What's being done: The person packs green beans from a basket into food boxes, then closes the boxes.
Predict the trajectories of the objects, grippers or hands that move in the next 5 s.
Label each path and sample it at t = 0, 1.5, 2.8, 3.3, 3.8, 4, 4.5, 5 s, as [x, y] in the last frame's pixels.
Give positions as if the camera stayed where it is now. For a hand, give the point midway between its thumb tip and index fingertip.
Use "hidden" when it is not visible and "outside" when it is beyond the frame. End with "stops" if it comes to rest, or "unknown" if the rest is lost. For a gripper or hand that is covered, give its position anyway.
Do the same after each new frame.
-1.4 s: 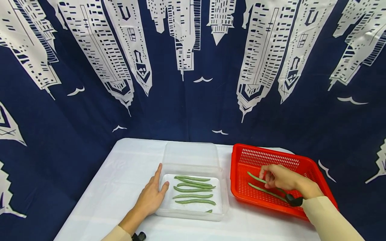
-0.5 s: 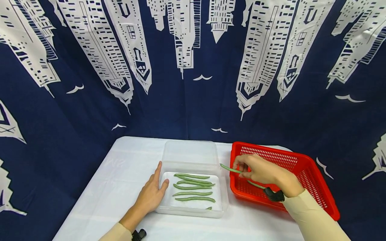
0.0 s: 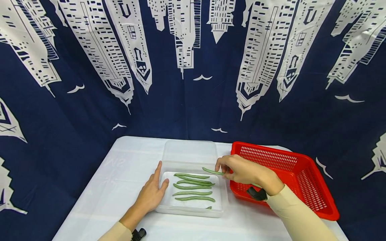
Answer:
green bean: [222, 174] [194, 192] [198, 205] stops
green bean: [258, 186] [258, 186] [258, 186] [258, 186] [258, 186] [258, 186] [258, 186] [267, 188]
right hand: [225, 175] [197, 193] [214, 184] [235, 174] [250, 171] [255, 174] [264, 184] [269, 189]

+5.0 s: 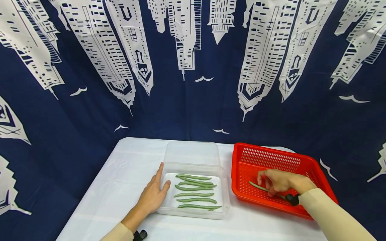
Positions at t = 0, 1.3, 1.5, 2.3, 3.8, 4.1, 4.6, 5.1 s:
green bean: [268, 191] [269, 186] [270, 186] [258, 171] [196, 174] [196, 185] [196, 197] hidden

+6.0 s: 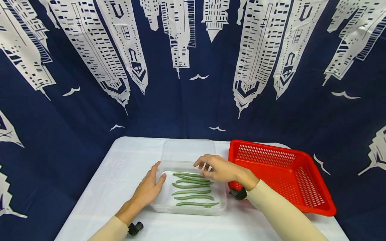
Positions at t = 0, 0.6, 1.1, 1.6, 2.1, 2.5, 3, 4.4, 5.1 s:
translucent plastic box lid: [188, 153] [188, 153] [188, 153] [188, 153] [188, 152] [188, 149] [187, 144] [186, 158] [188, 176]
left hand: [166, 167] [166, 150] [169, 143] [173, 144] [174, 145] [173, 141] [165, 134] [158, 162] [159, 184]
right hand: [202, 170] [211, 148] [210, 144] [209, 147] [210, 148] [212, 143] [216, 135] [226, 162] [224, 189]

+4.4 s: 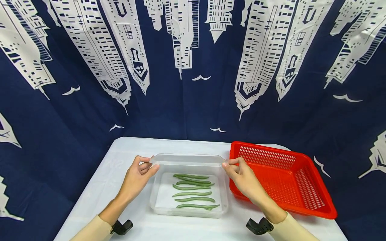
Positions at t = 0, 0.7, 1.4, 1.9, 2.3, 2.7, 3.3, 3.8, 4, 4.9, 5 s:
translucent plastic box lid: [189, 160] [190, 178] [190, 184] stops
left hand: [159, 163] [160, 185] [163, 192] [163, 193] [163, 194] [164, 194] [168, 179] [178, 169] [179, 169] [181, 174] [182, 174]
right hand: [228, 164] [226, 191] [222, 206] [222, 210] [221, 207] [223, 201] [223, 188] [214, 170] [213, 170] [209, 177] [209, 178]

